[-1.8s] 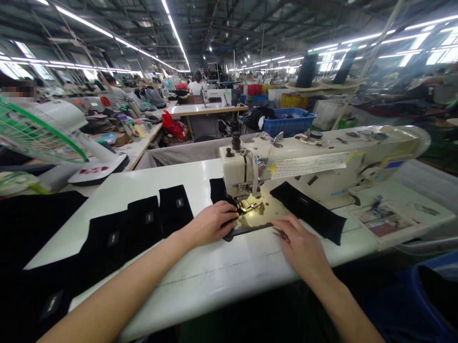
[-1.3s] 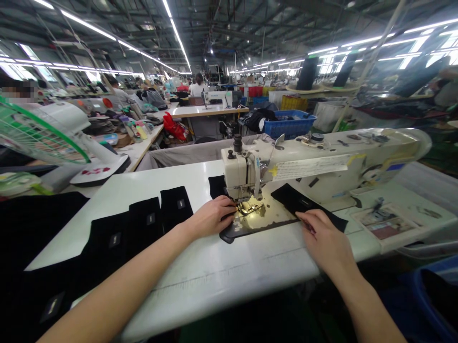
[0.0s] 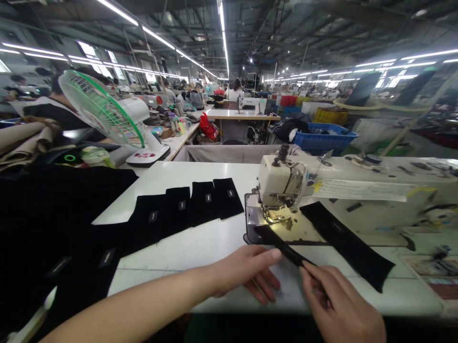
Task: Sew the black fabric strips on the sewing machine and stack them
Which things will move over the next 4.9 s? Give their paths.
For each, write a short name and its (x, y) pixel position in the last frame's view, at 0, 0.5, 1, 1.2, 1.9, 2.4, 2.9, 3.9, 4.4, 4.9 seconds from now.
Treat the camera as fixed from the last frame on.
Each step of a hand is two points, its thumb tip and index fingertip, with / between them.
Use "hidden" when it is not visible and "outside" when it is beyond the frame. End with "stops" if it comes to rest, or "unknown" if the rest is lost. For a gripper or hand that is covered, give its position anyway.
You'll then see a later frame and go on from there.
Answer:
black fabric strip with label: (288, 251) (270, 252) (259, 258) (260, 260) (261, 254) (260, 253) (262, 247) (259, 223) (258, 210) (254, 201)
black fabric strip with label: (345, 244) (345, 244) (345, 244) (345, 244) (345, 244) (345, 244) (345, 244) (345, 244) (345, 244) (340, 231)
thread snips: (322, 295) (312, 290) (297, 311) (296, 311) (292, 309) (289, 304) (285, 311) (278, 266) (289, 255) (349, 251)
left hand: (276, 248)/(275, 262) (260, 221)/(261, 215) (257, 220)/(258, 218) (261, 221)/(262, 224) (264, 221)/(265, 223) (263, 219)/(265, 220) (271, 309)/(280, 299) (267, 271)/(274, 265) (265, 251)/(270, 246) (264, 235)/(269, 232)
right hand: (305, 284)/(297, 271) (293, 276)/(287, 282) (279, 296)/(271, 291) (287, 303)/(273, 289) (293, 301)/(279, 293) (293, 298)/(276, 289) (297, 308)/(276, 286) (285, 268)/(272, 257) (293, 251)/(281, 239) (341, 244)/(340, 245)

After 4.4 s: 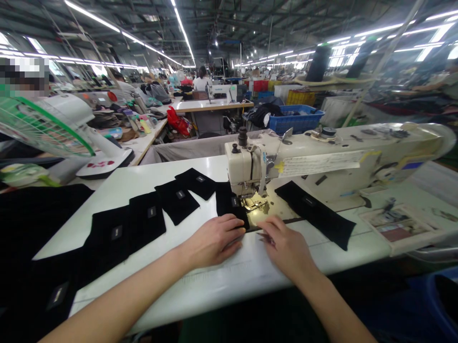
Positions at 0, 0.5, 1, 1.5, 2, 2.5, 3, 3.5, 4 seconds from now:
black fabric strip with label: (230, 203) (226, 194) (222, 186) (221, 184) (215, 185) (193, 192) stops
black fabric strip with label: (313, 212) (310, 206) (315, 212) (316, 216) (274, 230) (248, 255) (246, 261) (234, 250) (235, 246)
thread snips: (267, 239) (319, 222) (344, 216) (367, 225) (304, 255) (262, 300) (281, 287) (273, 288) (266, 290)
left hand: (241, 243)/(247, 235) (239, 227)/(245, 222) (237, 216)/(243, 213) (236, 214)/(243, 211) (225, 213)/(231, 205) (241, 223)/(236, 219) (241, 220)/(240, 219) (235, 207)/(235, 212) (236, 206)/(235, 212)
right hand: (270, 235)/(258, 225) (312, 217)/(312, 218) (334, 208)/(332, 206) (354, 212)/(353, 211) (294, 244)/(292, 241) (249, 282)/(246, 275) (269, 278)/(275, 280) (271, 286)/(247, 273) (274, 282)/(254, 271)

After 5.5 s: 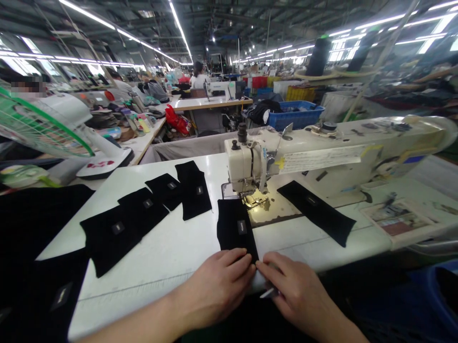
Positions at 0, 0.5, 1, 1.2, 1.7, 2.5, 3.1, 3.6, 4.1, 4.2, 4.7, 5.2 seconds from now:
black fabric strip with label: (237, 232) (234, 217) (231, 204) (230, 201) (226, 192) (221, 184) (220, 183) (219, 182) (203, 191) (199, 192) (196, 198) (196, 198)
black fabric strip with label: (316, 211) (316, 211) (316, 211) (316, 211) (313, 204) (324, 216) (327, 217) (314, 218) (251, 251) (247, 251) (250, 257) (247, 264)
thread snips: (269, 293) (263, 263) (271, 247) (300, 230) (328, 224) (365, 222) (376, 221) (357, 235) (263, 285) (259, 289) (275, 285) (289, 281)
left hand: (249, 285)/(259, 270) (248, 264)/(255, 253) (244, 245)/(250, 237) (242, 238)/(250, 231) (241, 223)/(247, 218) (238, 212)/(244, 208) (238, 212)/(245, 207) (235, 212)/(242, 204) (209, 222)/(218, 211) (204, 226)/(213, 213) (245, 227)/(242, 219) (244, 221)/(248, 219)
right hand: (278, 283)/(257, 267) (268, 261)/(254, 252) (278, 243)/(261, 230) (299, 226)/(292, 217) (322, 218)/(320, 218) (355, 211)/(354, 210) (363, 211)/(363, 212) (342, 223)/(343, 214) (259, 276)/(255, 266) (255, 280)/(249, 270) unknown

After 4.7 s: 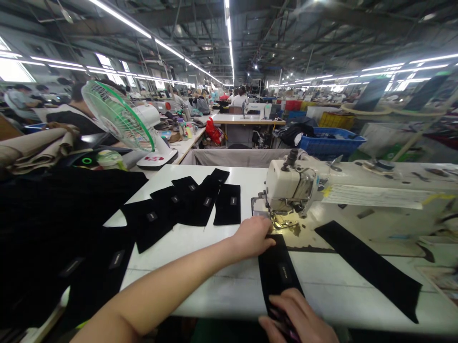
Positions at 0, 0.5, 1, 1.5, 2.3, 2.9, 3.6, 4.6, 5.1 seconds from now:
black fabric strip with label: (279, 274) (283, 279) (270, 265) (271, 264) (272, 257) (271, 253) (275, 247) (272, 226) (270, 216)
black fabric strip with label: (370, 267) (370, 267) (370, 267) (370, 267) (370, 267) (370, 267) (370, 267) (370, 267) (359, 243)
thread snips: (305, 314) (321, 316) (305, 315) (299, 328) (299, 319) (294, 312) (299, 326) (323, 279) (375, 265)
left hand: (273, 243)/(270, 234) (278, 237)/(281, 236) (268, 222)/(269, 224) (265, 221)/(267, 222) (267, 217)/(267, 218) (266, 214)/(264, 215) (273, 305)/(288, 293) (277, 276)/(283, 266) (275, 257)/(279, 253)

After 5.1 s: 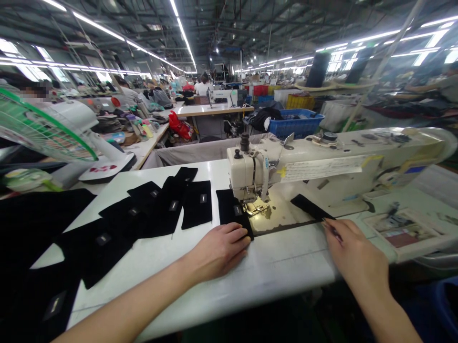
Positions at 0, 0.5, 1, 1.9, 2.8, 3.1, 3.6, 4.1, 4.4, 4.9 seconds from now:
black fabric strip with label: (233, 212) (230, 202) (224, 193) (222, 188) (204, 195) (205, 201) stops
black fabric strip with label: (320, 215) (322, 234) (315, 241) (306, 239) (269, 267) (267, 280) (263, 302) (244, 274) (242, 264) (240, 257)
thread snips: (333, 232) (349, 263) (344, 272) (339, 273) (302, 272) (305, 278) (316, 281) (287, 308) (281, 308) hidden
left hand: (246, 251)/(251, 244) (242, 236)/(249, 230) (241, 225)/(246, 221) (239, 218)/(245, 213) (223, 226)/(225, 223) (268, 276)/(269, 244) (266, 255)/(262, 252) (244, 220)/(242, 224) (243, 218)/(241, 220) (241, 217)/(243, 217)
right hand: (329, 226)/(326, 223) (335, 253)/(332, 243) (332, 264)/(327, 253) (321, 264)/(319, 250) (287, 265)/(293, 270) (297, 273)/(285, 256) (287, 270)/(275, 265) (267, 294)/(265, 277) (263, 300)/(259, 292) (275, 291)/(260, 286)

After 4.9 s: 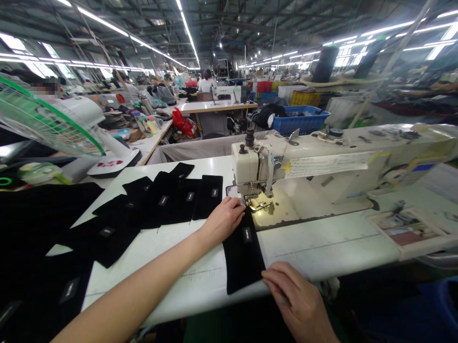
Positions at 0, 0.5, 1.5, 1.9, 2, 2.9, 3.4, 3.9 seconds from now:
black fabric strip with label: (243, 250) (243, 249) (241, 238) (242, 236) (241, 235) (238, 214) (235, 204) (232, 195)
thread snips: hidden hidden (280, 307) (276, 301) (276, 298) (265, 260) (268, 264) (271, 272)
left hand: (244, 212)/(247, 212) (243, 213)/(246, 211) (252, 252)/(254, 250) (255, 288)/(263, 280) (255, 287)/(263, 277) (252, 256)/(258, 250) (248, 242)/(254, 236) (246, 229)/(252, 225)
right hand: (277, 283)/(262, 278) (276, 282)/(262, 278) (283, 288)/(263, 274) (280, 283)/(262, 272) (278, 280)/(261, 270) (270, 254)/(256, 245) (277, 260)/(259, 250) (284, 267)/(264, 257)

